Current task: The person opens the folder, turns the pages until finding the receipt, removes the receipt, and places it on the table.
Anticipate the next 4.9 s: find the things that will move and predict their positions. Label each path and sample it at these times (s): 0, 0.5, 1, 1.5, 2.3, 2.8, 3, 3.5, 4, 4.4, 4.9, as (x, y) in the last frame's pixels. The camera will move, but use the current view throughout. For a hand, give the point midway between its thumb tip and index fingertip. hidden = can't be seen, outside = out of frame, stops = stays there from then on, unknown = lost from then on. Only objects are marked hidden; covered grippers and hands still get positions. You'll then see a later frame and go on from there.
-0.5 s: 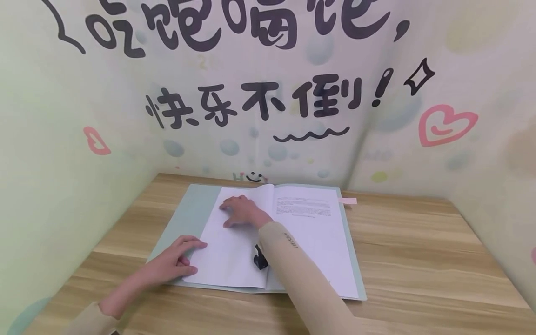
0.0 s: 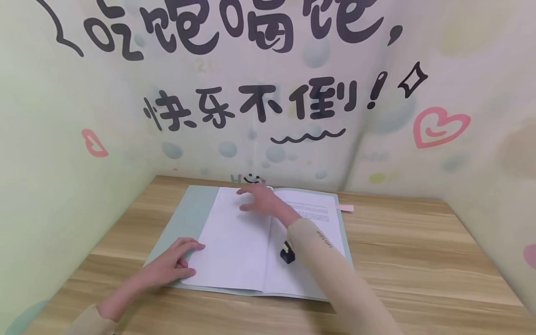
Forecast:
white page with a printed paragraph: (307, 214) (307, 214) (307, 214) (307, 214) (307, 214) (309, 239) stops
right hand: (238, 200) (271, 186) (294, 191) (316, 196) (334, 206) (333, 214) stops

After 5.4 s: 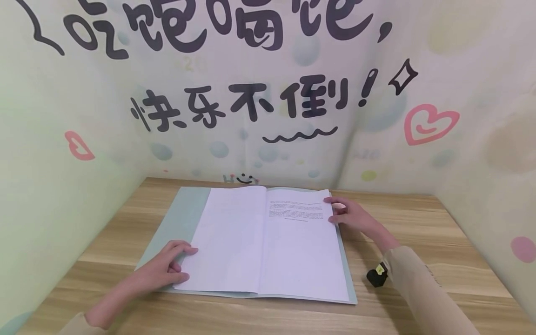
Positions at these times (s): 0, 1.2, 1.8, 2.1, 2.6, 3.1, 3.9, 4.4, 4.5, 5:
white page with a printed paragraph: (301, 241) (301, 241) (297, 239) (292, 237) (283, 237) (266, 234) (234, 235) (226, 237) stops
left hand: (194, 264) (194, 263) (193, 262) (193, 261) (192, 260) (191, 261) (188, 262) (184, 255) stops
right hand: (325, 210) (321, 200) (302, 193) (293, 191) (278, 190) (265, 193) (238, 193) (223, 199) (221, 200) (216, 205)

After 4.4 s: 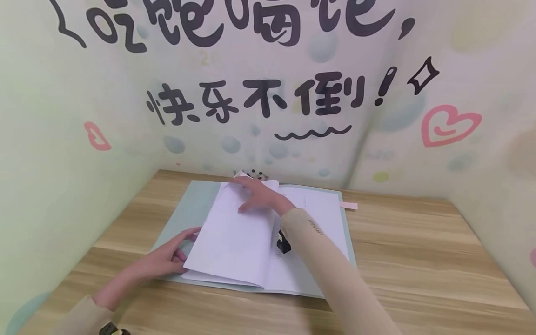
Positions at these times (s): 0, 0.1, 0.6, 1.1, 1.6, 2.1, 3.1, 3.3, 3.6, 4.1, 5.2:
left hand: (194, 248) (192, 247) (193, 245) (194, 252) (198, 257) stops
right hand: (234, 195) (231, 195) (226, 200) (226, 206) (227, 214) (225, 215) (225, 215) (225, 215) (226, 216) (233, 202) (314, 195)

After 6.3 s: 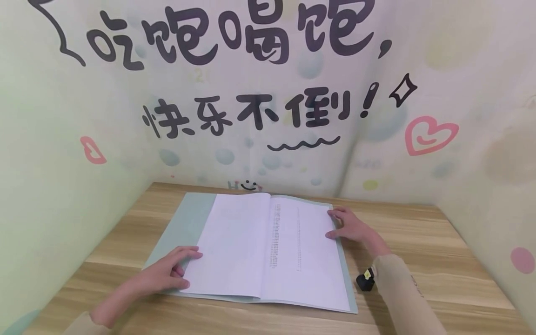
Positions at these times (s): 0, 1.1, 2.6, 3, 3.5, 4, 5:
white page with a narrow printed table: (303, 249) (304, 249) (304, 241) (298, 238) (276, 239) (256, 239) (237, 246)
right hand: (326, 222) (327, 218) (325, 193) (307, 180) (271, 176) (245, 185) (228, 219)

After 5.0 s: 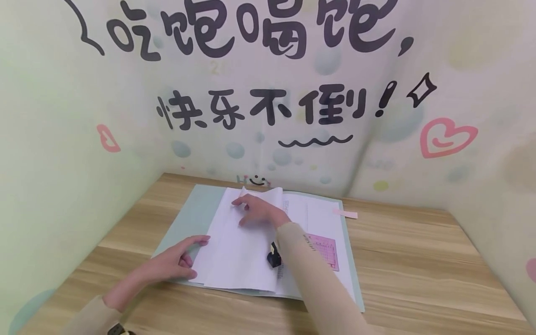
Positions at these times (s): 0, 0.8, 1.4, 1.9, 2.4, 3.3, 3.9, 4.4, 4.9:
right hand: (236, 213) (227, 216) (223, 218) (224, 216) (225, 209) (263, 199) (283, 202) (303, 210) (316, 223)

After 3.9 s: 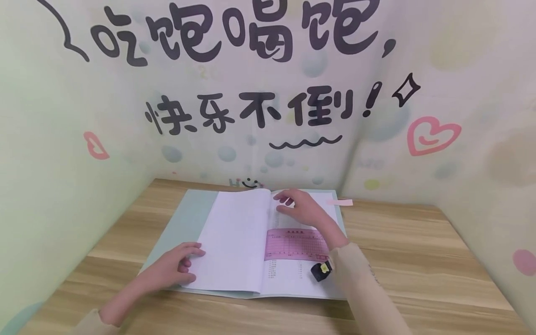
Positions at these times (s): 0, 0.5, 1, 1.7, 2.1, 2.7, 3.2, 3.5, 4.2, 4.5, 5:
pink paper receipt: (297, 245) (297, 245) (297, 245) (297, 245) (302, 248) (300, 250) (300, 250) (300, 249) (302, 246) (302, 244) (309, 243)
right hand: (275, 204) (295, 211) (308, 224) (320, 243) (322, 248) (322, 251) (322, 253) (322, 253) (323, 250) (324, 247) (331, 240)

